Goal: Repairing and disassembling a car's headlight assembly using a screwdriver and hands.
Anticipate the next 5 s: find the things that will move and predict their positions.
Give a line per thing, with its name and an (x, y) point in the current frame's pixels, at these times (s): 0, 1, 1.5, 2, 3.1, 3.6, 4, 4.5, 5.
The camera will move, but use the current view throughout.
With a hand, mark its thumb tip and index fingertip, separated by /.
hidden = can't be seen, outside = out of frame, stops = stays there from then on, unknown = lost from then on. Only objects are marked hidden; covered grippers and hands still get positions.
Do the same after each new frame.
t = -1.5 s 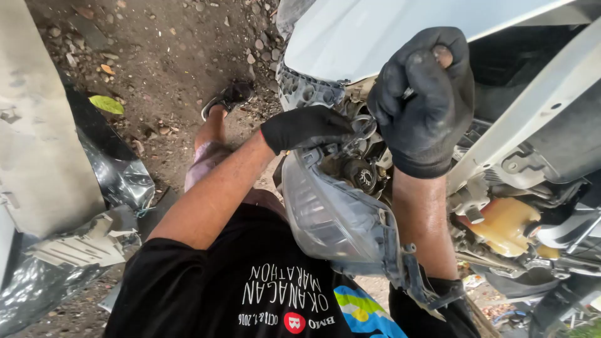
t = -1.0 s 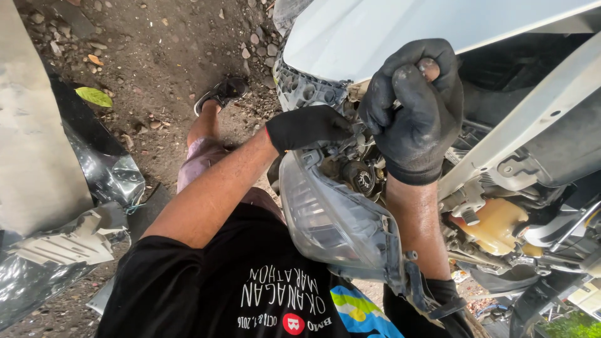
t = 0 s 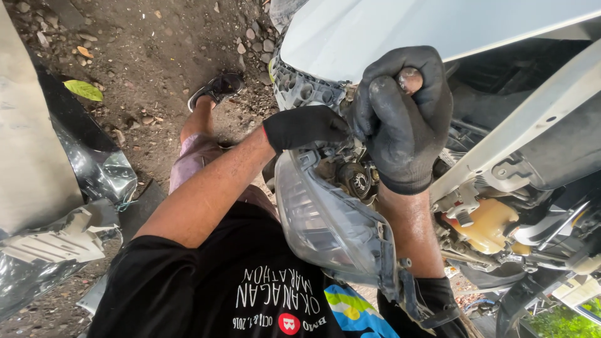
car headlight assembly: (338, 214) (338, 210) (331, 195) (352, 176) (368, 183) (374, 179) (367, 183) stops
screwdriver: (360, 148) (352, 150) (400, 154) (403, 178) (424, 182) (409, 167) (413, 169) (403, 167) (411, 167)
left hand: (343, 142)/(348, 139) (344, 139)/(348, 137) (331, 135)/(335, 128) (345, 122)/(347, 102) (379, 135)/(393, 111) (383, 135)/(396, 116) (379, 132)/(394, 108) (376, 134)/(400, 114) (378, 134)/(396, 118)
right hand: (383, 82)/(379, 83) (382, 106)/(389, 105) (416, 155)/(434, 151) (410, 198)/(405, 181) (428, 202)/(427, 174) (408, 198)/(416, 172) (411, 200)/(422, 166) (401, 200)/(410, 167) (407, 201)/(418, 166)

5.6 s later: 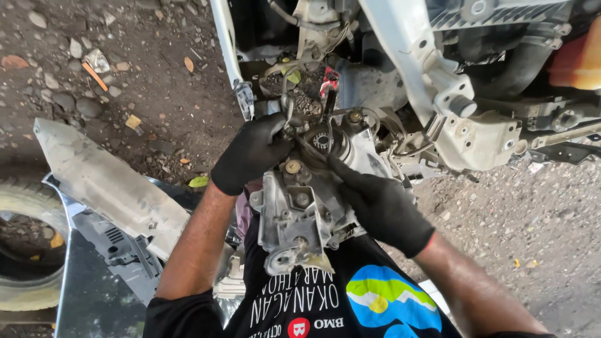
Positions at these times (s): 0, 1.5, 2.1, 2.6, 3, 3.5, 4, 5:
left hand: (291, 143)/(300, 120) (288, 144)/(288, 132) (289, 144)/(287, 127) (287, 142)/(284, 132) (288, 139)/(286, 133) (289, 139)/(288, 132) stops
right hand: (344, 193)/(332, 155) (335, 188)/(329, 157) (350, 181)/(337, 147) (332, 185)/(326, 152) (349, 189)/(337, 160) (339, 189)/(331, 159) (341, 191)/(331, 160) (336, 191)/(328, 162)

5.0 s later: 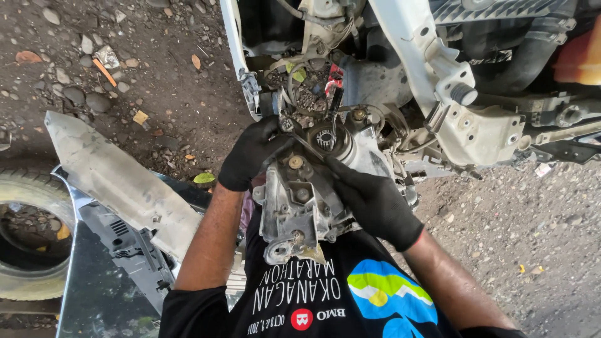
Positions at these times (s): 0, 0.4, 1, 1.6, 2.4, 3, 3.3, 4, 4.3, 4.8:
screwdriver: (323, 158) (326, 157) (321, 158) (326, 159) (330, 158) (328, 159) (323, 159) (337, 150) (343, 132) (344, 114)
left hand: (290, 139)/(292, 127) (290, 136)/(293, 126) (287, 140)/(283, 131) (279, 135)/(283, 120) (282, 129)/(286, 114) (282, 129)/(288, 117) (281, 129)/(285, 114) (283, 135)/(285, 123) stops
right hand: (337, 187)/(330, 157) (339, 187)/(332, 157) (337, 189)/(324, 156) (342, 188)/(331, 156) (344, 188)/(335, 158) (343, 187)/(332, 158) (336, 191)/(329, 157) (370, 170)/(341, 149) (369, 165)/(340, 142) (359, 145)/(348, 142)

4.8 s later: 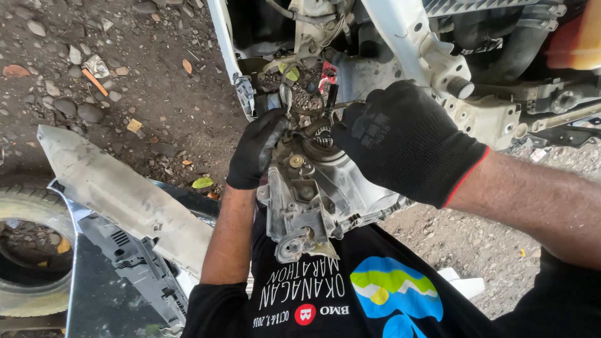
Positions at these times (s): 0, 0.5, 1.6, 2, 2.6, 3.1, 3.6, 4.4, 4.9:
right hand: (361, 136)/(349, 133) (357, 133)/(346, 129) (361, 135)/(360, 134) (359, 136)/(349, 133) (357, 126)/(345, 128) (342, 148)/(348, 141) (365, 127)/(354, 126) (360, 135)/(353, 133) (358, 137)/(349, 134)

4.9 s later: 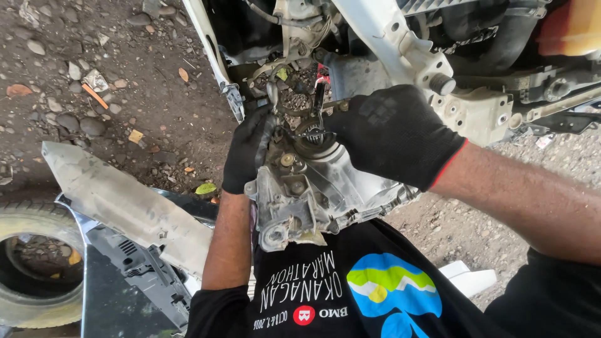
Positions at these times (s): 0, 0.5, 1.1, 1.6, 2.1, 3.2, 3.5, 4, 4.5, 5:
car headlight assembly: (317, 180) (321, 189) (322, 190) (321, 178) (304, 172) (297, 185) (315, 193) (320, 184) (305, 178) (304, 170)
screwdriver: (336, 104) (398, 171) (446, 214) (440, 193) (423, 193) (439, 199) (424, 198) (413, 191) (410, 181) (422, 190)
left hand: (271, 122)/(273, 106) (274, 116)/(278, 110) (274, 108)/(277, 115) (282, 150)/(281, 137) (266, 131)/(272, 121) (194, 124)/(213, 131) (229, 136)/(251, 136) (265, 115)/(283, 119) (236, 128)/(248, 132) (178, 170)/(188, 173)
right hand: (350, 132)/(340, 130) (396, 187)/(404, 173) (436, 211)/(435, 217) (435, 188)/(423, 186) (415, 191)/(407, 193) (426, 199)/(427, 200) (413, 198)/(412, 199) (402, 192)/(401, 189) (400, 178)/(397, 179) (415, 190)/(412, 190)

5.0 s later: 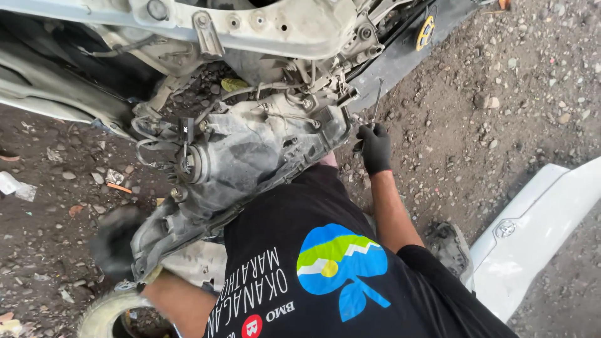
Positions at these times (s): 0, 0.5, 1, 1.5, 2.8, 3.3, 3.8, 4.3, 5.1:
car headlight assembly: (239, 167) (255, 165) (227, 155) (221, 151) (215, 153) (212, 155) (211, 158) stops
screwdriver: (373, 122) (349, 133) (343, 138) (335, 142) (336, 143) (336, 141) (338, 141) (337, 140) (334, 146)
left hand: (105, 212)/(112, 211) (276, 133)/(274, 112) (307, 117)/(310, 118) (311, 112)/(311, 113) (305, 126)/(300, 132) (299, 131)/(298, 135) (299, 129)/(294, 134) (285, 135)/(289, 134) (285, 136)/(292, 133)
right hand: (363, 127)/(363, 128) (344, 139)/(341, 140) (343, 149)/(346, 135) (335, 151)/(337, 144) (339, 149)/(340, 144) (339, 148)/(341, 145) (340, 147)/(342, 146) (342, 146)/(341, 143) (338, 154)/(339, 151)

